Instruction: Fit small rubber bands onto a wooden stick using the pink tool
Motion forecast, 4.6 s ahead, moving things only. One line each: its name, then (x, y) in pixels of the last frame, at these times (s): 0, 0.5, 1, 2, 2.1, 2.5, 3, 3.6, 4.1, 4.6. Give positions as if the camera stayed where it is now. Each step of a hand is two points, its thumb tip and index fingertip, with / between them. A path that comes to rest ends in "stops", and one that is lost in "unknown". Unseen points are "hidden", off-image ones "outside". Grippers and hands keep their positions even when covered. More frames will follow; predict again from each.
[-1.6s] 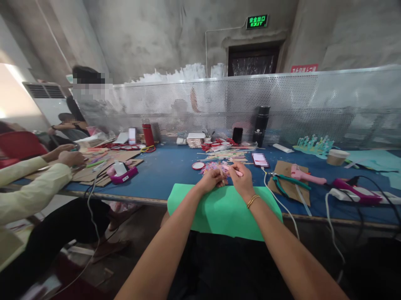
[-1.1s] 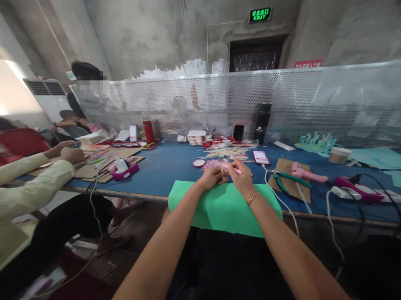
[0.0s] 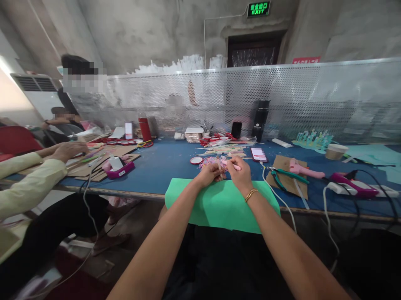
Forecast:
pink tool: (236, 167) (238, 162) (246, 150) (243, 156) (240, 157) stops
left hand: (228, 171)/(224, 175) (227, 170)/(223, 173) (226, 169)/(224, 174) (226, 170)/(227, 167) (226, 170)/(228, 169) (227, 170)/(225, 174) stops
right hand: (229, 162)/(229, 166) (234, 159)/(232, 156) (244, 142)/(245, 150) (231, 153)/(233, 158) (228, 155)/(231, 160) stops

